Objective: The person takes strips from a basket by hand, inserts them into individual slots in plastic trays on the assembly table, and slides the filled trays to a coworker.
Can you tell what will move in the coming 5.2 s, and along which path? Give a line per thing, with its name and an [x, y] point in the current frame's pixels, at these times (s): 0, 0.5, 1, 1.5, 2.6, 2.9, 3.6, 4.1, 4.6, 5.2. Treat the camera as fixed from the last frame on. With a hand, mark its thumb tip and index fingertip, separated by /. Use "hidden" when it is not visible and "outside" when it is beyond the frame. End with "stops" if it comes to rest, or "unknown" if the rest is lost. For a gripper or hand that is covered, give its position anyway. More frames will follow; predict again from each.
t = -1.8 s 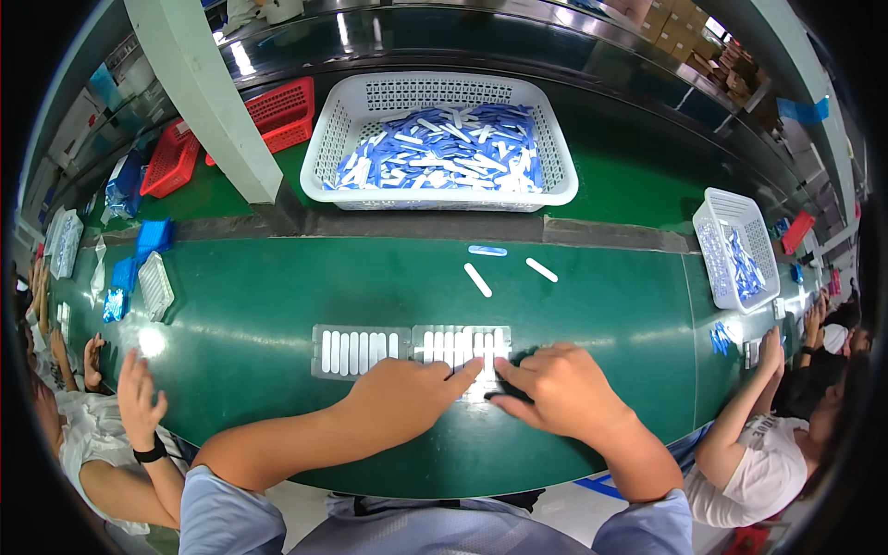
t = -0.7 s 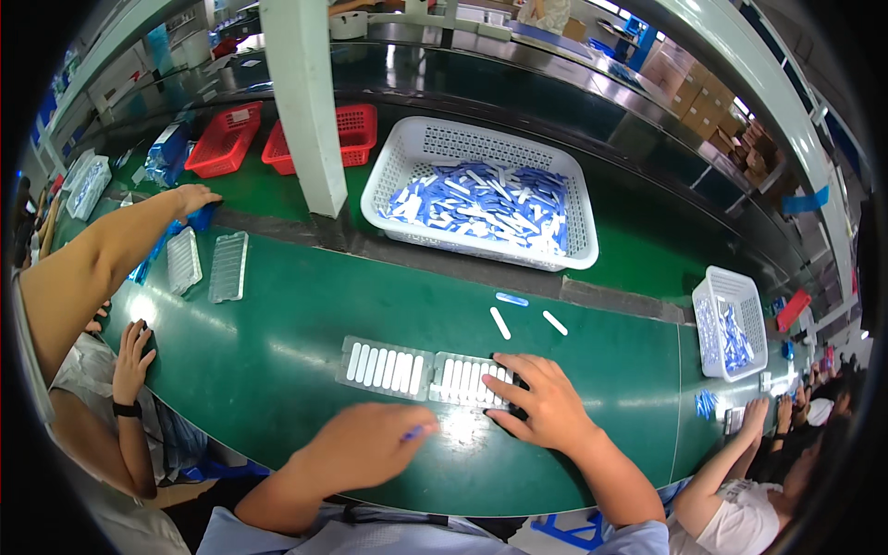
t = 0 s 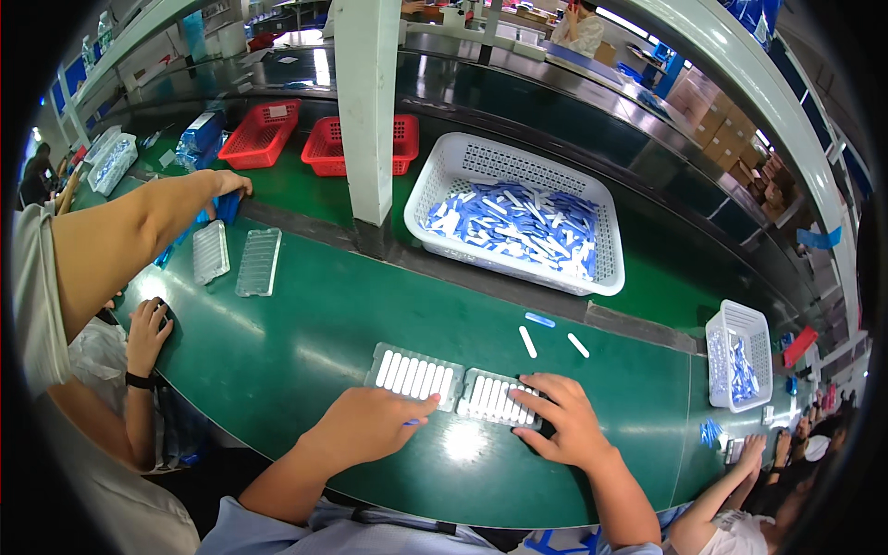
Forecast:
clear slotted plastic tray: [415, 377] [411, 373] [405, 359] [408, 360] [227, 326] [227, 326] hidden hidden hidden hidden
clear slotted plastic tray: [499, 400] [491, 395] [486, 395] [484, 405] [291, 337] [248, 333] [265, 332] stops
clear slotted plastic tray: [258, 262] [258, 262] [258, 262] [258, 262] [258, 262] [258, 262] [337, 281] [478, 373] [547, 420] [531, 423]
clear slotted plastic tray: [209, 251] [209, 251] [209, 251] [209, 251] [209, 251] [209, 251] [212, 253] [320, 284] [454, 426] [442, 403]
bunch of blue and white strips: [412, 422] [380, 396] [373, 385] [352, 368] [427, 503] [395, 487] [323, 358] [296, 288] [425, 410] [429, 405]
left hand: [423, 424]/[439, 404] [397, 395]/[405, 373] [392, 381]/[397, 351] [373, 362]/[364, 340] [460, 523]/[462, 520] [427, 496]/[437, 491] [221, 251]/[194, 258] [322, 317]/[289, 306] [427, 419]/[448, 393] [438, 432]/[433, 383]
right hand: [522, 429]/[518, 395] [515, 425]/[507, 385] [509, 427]/[505, 385] [501, 439]/[506, 386] [317, 369]/[309, 318] [274, 349]/[269, 299] [352, 324]/[361, 310] [501, 414]/[509, 406] [567, 457]/[576, 453] [556, 454]/[566, 447]

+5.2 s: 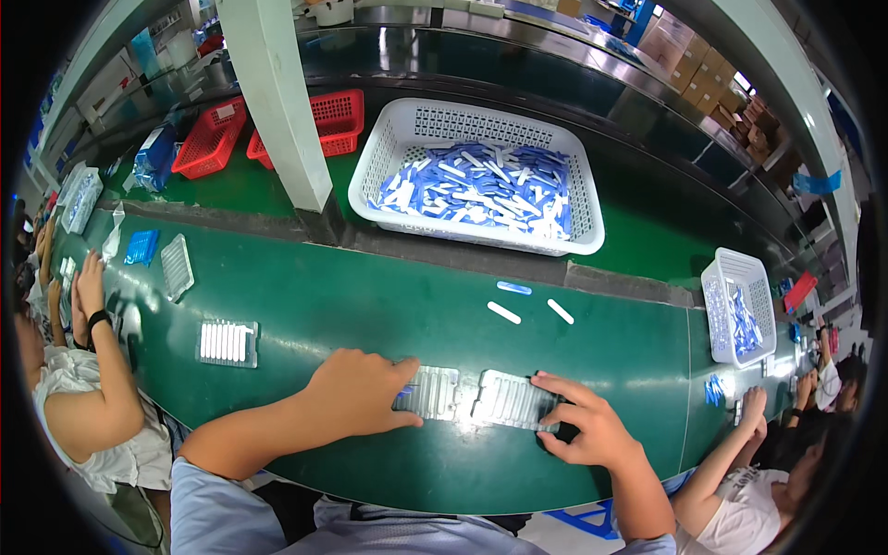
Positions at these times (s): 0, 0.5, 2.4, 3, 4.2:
clear slotted plastic tray: [516, 402] [499, 392] stops
bunch of blue and white strips: [405, 394] [410, 386] [428, 401] [410, 395] [389, 378]
left hand: [419, 421]/[406, 370] [438, 423]/[435, 374] [431, 413]/[442, 375] [420, 397]/[449, 376] [406, 385]/[413, 401]
right hand: [548, 433]/[558, 425] [532, 422]/[536, 415] [437, 409]/[430, 409] [418, 421]/[411, 402] [422, 388]/[409, 368]

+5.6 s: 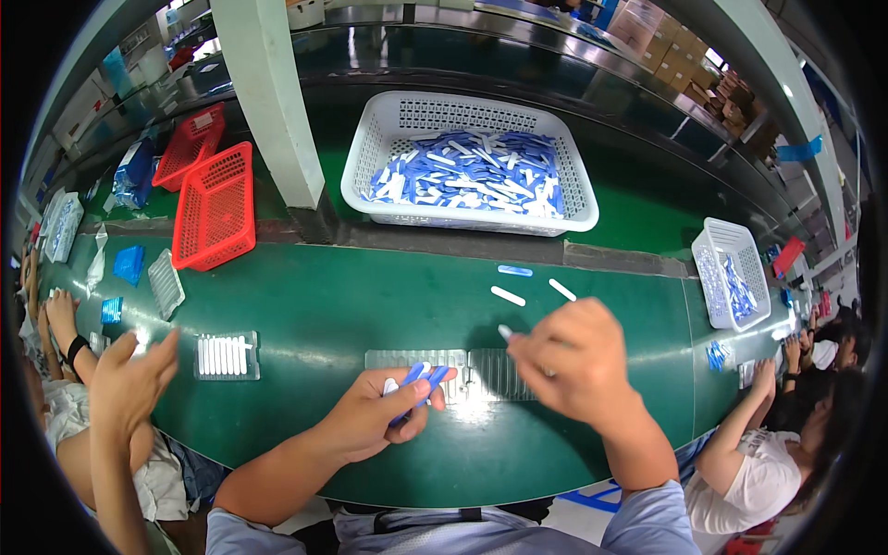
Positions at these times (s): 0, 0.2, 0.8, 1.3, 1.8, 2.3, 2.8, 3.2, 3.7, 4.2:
bunch of blue and white strips: [418, 387] [431, 394] [450, 421] [444, 417] [447, 410] [441, 417] [435, 423] [431, 429] [429, 426] [434, 420]
blue and white strip: [508, 334] [492, 367] [483, 376] stops
blue and white strip: hidden hidden [486, 409] [535, 363] [507, 346] [504, 354] [501, 362] [498, 369] [491, 380] hidden
left hand: [427, 383]/[448, 394] [437, 392]/[461, 399] [459, 420]/[481, 425] [454, 413]/[477, 408] [454, 406]/[477, 403] [446, 421]/[444, 435] [439, 413]/[441, 430] [443, 429]/[470, 426] [439, 423]/[468, 420] [445, 414]/[471, 414]
right hand: [524, 349]/[528, 344] [502, 396]/[508, 387] [487, 419]/[487, 393] [543, 365]/[537, 366] [514, 356]/[509, 337] [482, 360]/[490, 341] [487, 353]/[492, 344] [508, 361]/[507, 331] [496, 378]/[497, 337] [475, 418]/[475, 402]

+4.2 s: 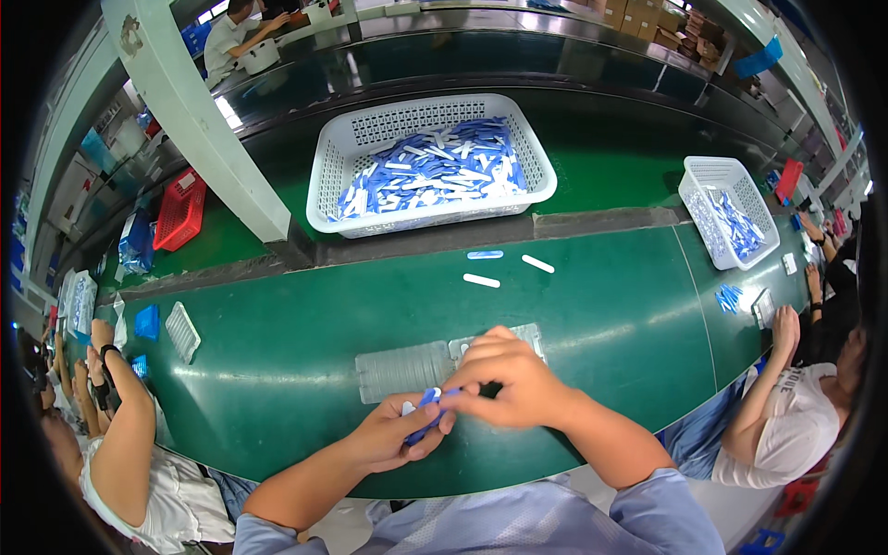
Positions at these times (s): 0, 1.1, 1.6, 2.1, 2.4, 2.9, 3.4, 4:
bunch of blue and white strips: [425, 411] [420, 398] [437, 425] [436, 435] [458, 446] [446, 443] [468, 447] [470, 453]
blue and white strip: [447, 394] [485, 359] stops
blue and white strip: hidden hidden [473, 372] [493, 358] stops
blue and white strip: hidden hidden hidden hidden [483, 413] [507, 360] [499, 358] [499, 358]
left hand: [432, 404]/[461, 401] [424, 389]/[453, 379] [442, 420]/[471, 411] [436, 427]/[463, 414] [461, 436]/[486, 424] [447, 435]/[474, 422] [477, 443]/[506, 438] [474, 445]/[504, 434]
right hand: [455, 402]/[452, 388] [501, 396]/[493, 368] [487, 371]/[488, 366] [504, 396]/[504, 369] [502, 385]/[498, 378] [515, 369]/[506, 355] [520, 382]/[521, 373] [534, 377]/[530, 366]

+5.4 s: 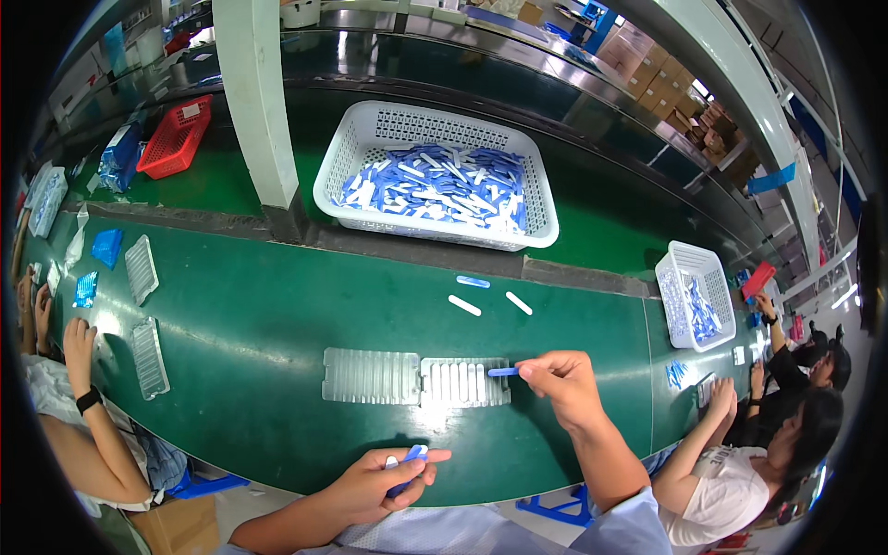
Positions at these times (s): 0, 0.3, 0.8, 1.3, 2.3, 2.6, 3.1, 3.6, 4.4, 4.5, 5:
clear slotted plastic tray: [465, 382] [465, 382] [465, 382] [465, 382] [465, 382] [465, 382] [472, 379] [350, 304] [226, 325] stops
clear slotted plastic tray: [372, 376] [372, 376] [372, 376] [372, 376] [372, 376] [372, 376] [372, 376] [372, 376] [385, 381] [398, 391] [413, 406]
bunch of blue and white strips: [407, 465] [404, 464] [412, 460] [429, 461] [399, 465] [382, 455] [335, 410] [358, 457] [318, 399] [352, 380] [400, 384]
blue and white strip: [505, 372] [494, 378] [490, 381] [490, 381] [490, 381] [490, 381] hidden hidden hidden hidden hidden
blue and white strip: hidden hidden hidden [451, 434] [518, 361] [497, 381] hidden hidden hidden hidden hidden
left hand: [421, 459]/[447, 455] [419, 464]/[442, 454] [429, 469]/[449, 454] [438, 466]/[467, 454] [408, 466]/[429, 468] [386, 458]/[398, 468] [336, 413]/[343, 420] [362, 460]/[371, 460] [313, 401]/[333, 403] [349, 385]/[366, 388] [377, 372]/[382, 377]
right hand: [523, 370]/[520, 370] [508, 390]/[509, 388] [495, 377]/[486, 348] [467, 426]/[466, 423] [534, 349]/[528, 349] [500, 378]/[497, 348] [506, 404]/[509, 341] [384, 338]/[384, 284] [383, 412]/[375, 352] [401, 418]/[393, 359] [430, 390]/[438, 385]

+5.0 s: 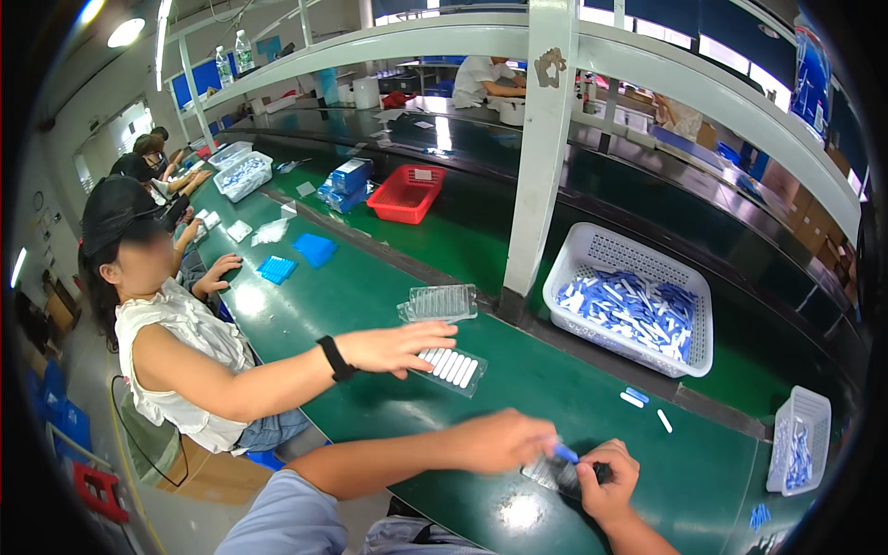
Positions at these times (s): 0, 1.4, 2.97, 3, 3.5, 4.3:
clear slotted plastic tray: [443, 301] [525, 429] [546, 422] [539, 428] [542, 438] [516, 399]
clear slotted plastic tray: [558, 473] [561, 463] [599, 457] stops
bunch of blue and white strips: [561, 451] [532, 424] [530, 388] [523, 398] [527, 472] [529, 345]
left hand: [550, 436]/[547, 442] [524, 420]/[517, 428] [515, 383]/[510, 389] [508, 391]/[502, 395] [522, 455]/[528, 450] [522, 351]/[513, 350]
right hand: [576, 466]/[584, 463] [545, 482]/[569, 443] [569, 480]/[596, 430] [571, 478]/[597, 430] stops

